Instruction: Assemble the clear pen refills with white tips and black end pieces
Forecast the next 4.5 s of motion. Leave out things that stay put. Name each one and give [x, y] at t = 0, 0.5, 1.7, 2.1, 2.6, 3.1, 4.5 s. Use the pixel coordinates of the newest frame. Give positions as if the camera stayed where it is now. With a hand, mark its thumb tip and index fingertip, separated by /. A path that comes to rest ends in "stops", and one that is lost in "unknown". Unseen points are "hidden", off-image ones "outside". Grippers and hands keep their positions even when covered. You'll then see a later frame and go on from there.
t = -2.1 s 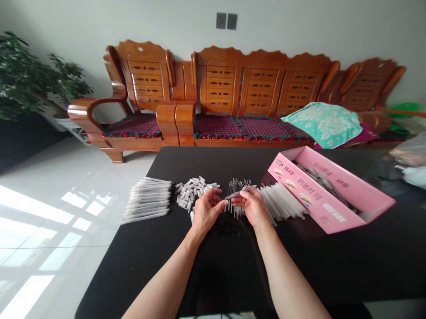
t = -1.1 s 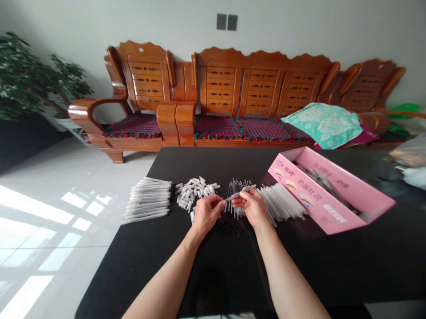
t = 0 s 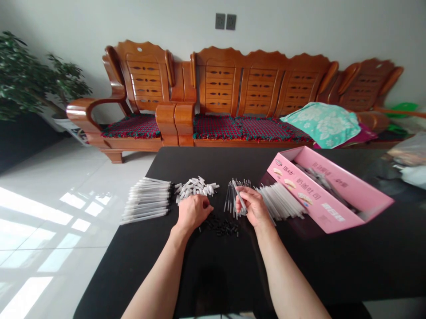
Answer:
translucent pen barrel: [240, 197] [244, 189] [235, 194] [238, 195] [239, 196] [146, 200] hidden
left hand: [212, 207]/[209, 207] [211, 206]/[213, 206] [220, 197]/[219, 198] [225, 199]/[222, 202] [226, 202]/[228, 204] [133, 205]/[134, 205] [214, 250]/[213, 246]
right hand: [241, 193]/[237, 188] [242, 192]/[242, 187] [237, 193]/[237, 193] [238, 193]/[239, 194] [239, 193]/[239, 195] [245, 188]/[240, 185] [258, 196]/[258, 199]

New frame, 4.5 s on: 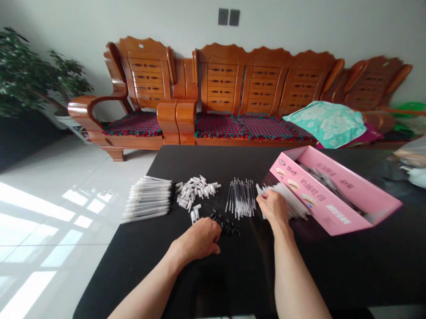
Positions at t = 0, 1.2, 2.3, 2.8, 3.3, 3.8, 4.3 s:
translucent pen barrel: [261, 194] [253, 193] [254, 189] [262, 186] [259, 187] [258, 187] [243, 194]
thin ink refill: hidden hidden [223, 188] [228, 200] [230, 202] [229, 200] [236, 203]
left hand: [215, 251]/[215, 247] [224, 198]/[224, 196] [217, 203]/[221, 198] [222, 209]/[224, 207] [226, 209]/[226, 208] [224, 207]/[225, 207] [235, 211]/[232, 206]
right hand: [261, 196]/[261, 199] [254, 187]/[253, 191] [256, 187]/[256, 188] [264, 186]/[264, 186] [261, 186]/[261, 187] [260, 187]/[259, 188] [244, 191]/[245, 193]

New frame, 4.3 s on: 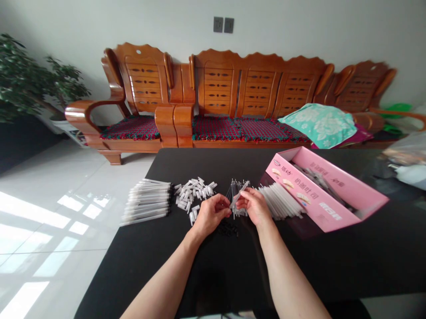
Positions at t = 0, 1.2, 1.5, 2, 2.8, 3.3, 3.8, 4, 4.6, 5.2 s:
translucent pen barrel: [240, 194] [251, 189] [247, 189] [244, 191] stops
small white pen tip: hidden [208, 196] [220, 197] [219, 197] [222, 200] [223, 198] [222, 198] [222, 198] hidden hidden
left hand: [232, 211]/[230, 206] [211, 193]/[210, 195] [223, 201]/[223, 193] [221, 198]/[216, 199] [225, 200]/[221, 202] [224, 198]/[219, 200] [224, 198]/[219, 201] [225, 199]/[220, 201] [212, 193]/[210, 194] [211, 210]/[217, 209]
right hand: [241, 192]/[242, 193] [253, 189]/[253, 187] [250, 189]/[249, 189] [247, 191]/[248, 190] [243, 192]/[245, 190] [242, 191]/[246, 189] [241, 191]/[246, 189] [241, 191]/[246, 189] [245, 191]/[247, 190] [246, 191]/[247, 190]

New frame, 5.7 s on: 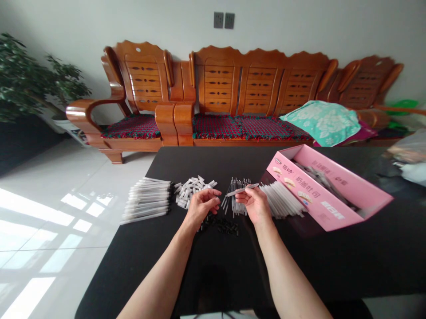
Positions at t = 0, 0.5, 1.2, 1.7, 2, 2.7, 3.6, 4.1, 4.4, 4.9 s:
left hand: [221, 199]/[220, 196] [224, 198]/[220, 198] [226, 199]/[221, 199] [225, 196]/[223, 198] [226, 199]/[222, 202] [224, 196]/[224, 204] [226, 198]/[223, 206] [222, 198]/[220, 196] [192, 190]/[192, 191] [201, 199]/[203, 197]
right hand: [246, 189]/[248, 188] [244, 190]/[246, 188] [241, 190]/[244, 189] [242, 190]/[245, 188] [242, 190]/[245, 189] [241, 190]/[244, 189] [241, 190]/[244, 189] [243, 190]/[245, 189] [245, 189]/[244, 180] [247, 189]/[245, 184]

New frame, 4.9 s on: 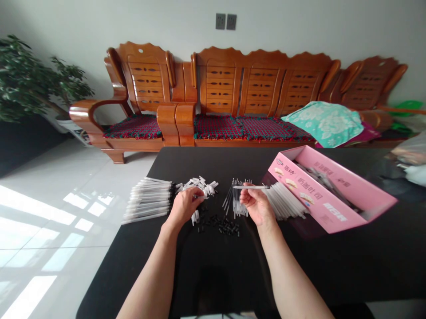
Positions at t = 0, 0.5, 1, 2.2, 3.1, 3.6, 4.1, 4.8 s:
translucent pen barrel: [250, 187] [243, 193] [241, 195] [166, 191] [154, 187] [153, 187] hidden hidden
translucent pen barrel: hidden hidden hidden hidden hidden [262, 200] [249, 196] [252, 190]
small white pen cap: [197, 197] [220, 200] [223, 201] hidden hidden hidden hidden hidden
left hand: [202, 199]/[204, 197] [224, 202]/[223, 201] [226, 201]/[225, 202] [162, 193]/[163, 191] [164, 189]/[165, 186] [200, 195]/[201, 195] [223, 203]/[223, 202] [211, 199]/[212, 202]
right hand: [249, 190]/[246, 185] [243, 191]/[243, 191] [238, 194]/[237, 194] [247, 186]/[242, 186] [272, 187]/[269, 191] [262, 198]/[262, 201] [251, 188]/[251, 193] [255, 187]/[254, 186]

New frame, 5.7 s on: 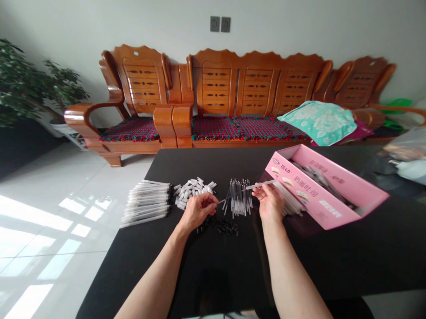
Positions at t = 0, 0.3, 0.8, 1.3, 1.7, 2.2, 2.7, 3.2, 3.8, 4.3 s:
translucent pen barrel: [260, 184] [258, 185] [256, 186] [244, 191] [248, 189] [244, 190] [239, 192] stops
left hand: [217, 205]/[217, 205] [217, 205]/[218, 204] [218, 205]/[218, 203] [216, 196]/[214, 196] [205, 207]/[208, 205] [224, 205]/[220, 203] [227, 205]/[222, 204] [227, 204]/[222, 204] [227, 204]/[221, 202] [225, 200]/[224, 208]
right hand: [263, 183]/[266, 184] [259, 185]/[262, 185] [257, 185]/[259, 185] [248, 189]/[248, 187] [251, 188]/[251, 186] [247, 189]/[248, 189] [242, 191]/[244, 190] stops

